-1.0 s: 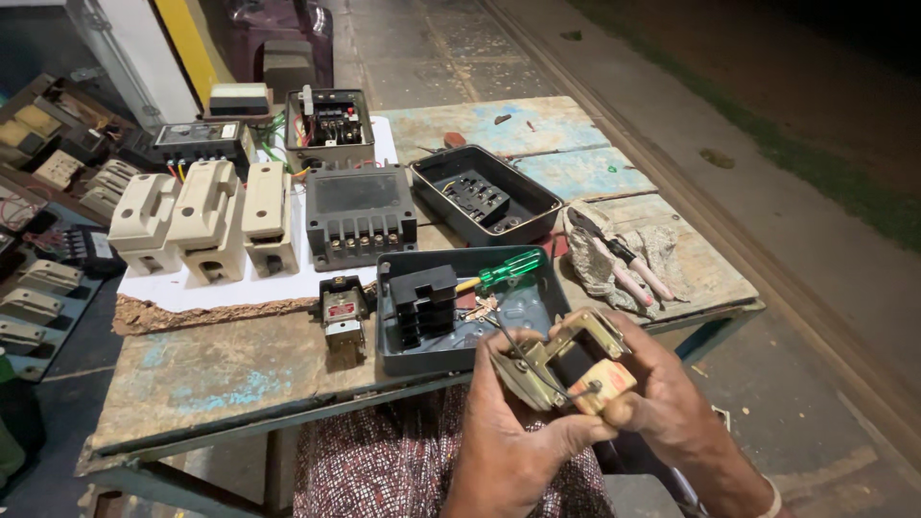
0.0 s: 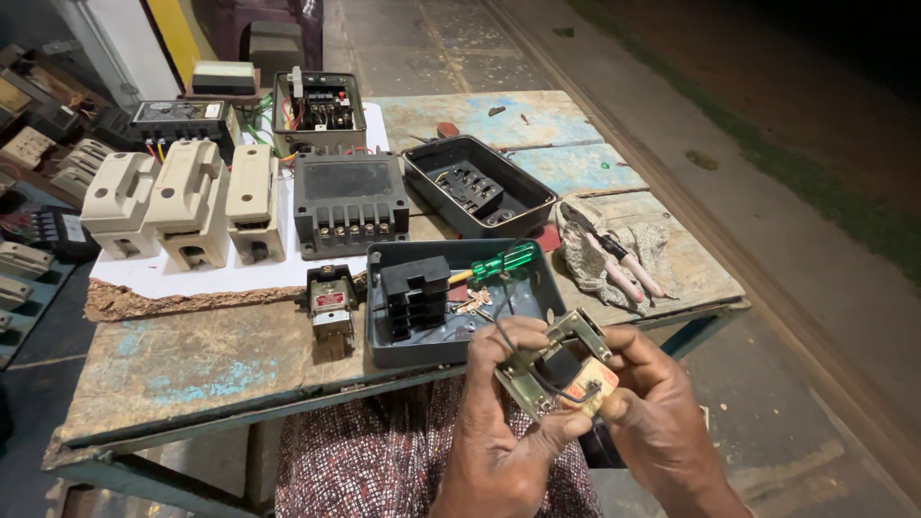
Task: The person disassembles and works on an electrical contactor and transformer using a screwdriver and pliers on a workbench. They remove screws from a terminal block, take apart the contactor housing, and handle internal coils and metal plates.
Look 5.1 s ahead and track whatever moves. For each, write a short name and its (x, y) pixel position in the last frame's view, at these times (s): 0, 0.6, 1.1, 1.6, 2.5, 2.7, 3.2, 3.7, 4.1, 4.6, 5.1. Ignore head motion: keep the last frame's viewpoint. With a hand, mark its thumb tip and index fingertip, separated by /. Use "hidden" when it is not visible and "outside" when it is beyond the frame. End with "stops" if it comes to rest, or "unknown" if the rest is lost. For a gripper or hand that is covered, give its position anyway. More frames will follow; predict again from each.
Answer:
metal contactor frame with coil: (561, 370) (556, 368) (548, 364) (548, 360) (537, 363) (537, 365) (541, 372) (547, 379) (561, 390) (577, 406) (582, 412)
left hand: (590, 415)/(545, 344) (582, 411)/(537, 337) (574, 403)/(528, 339) (573, 393)/(526, 338) (558, 379)/(514, 329) (555, 386)/(509, 327) (556, 391)/(510, 345) (568, 401)/(517, 348) (618, 431)/(535, 354) (619, 453)/(548, 358) (624, 472)/(551, 365)
right hand: (618, 398)/(592, 339) (614, 402)/(606, 350) (603, 383)/(600, 332) (590, 371)/(581, 319) (588, 364)/(573, 325) (587, 376)/(575, 330) (586, 380)/(563, 334) (594, 386)/(573, 349) (619, 410)/(587, 376) (632, 424)/(602, 387) (637, 450)/(611, 380)

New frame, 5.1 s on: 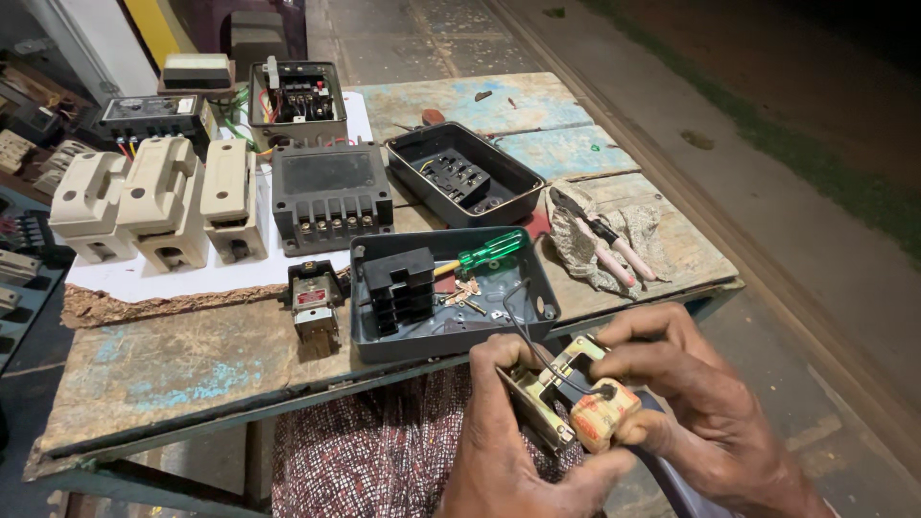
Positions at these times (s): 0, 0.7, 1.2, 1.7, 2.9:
metal contactor frame with coil: (570, 397) (591, 426) (598, 436) (594, 444) (593, 445)
left hand: (612, 456)/(538, 350) (602, 462)/(552, 381) (610, 471)/(555, 379) (614, 475)/(555, 386) (603, 469)/(548, 376)
right hand: (625, 433)/(600, 364) (628, 465)/(592, 372) (646, 476)/(608, 367) (658, 459)/(618, 363) (637, 461)/(617, 377)

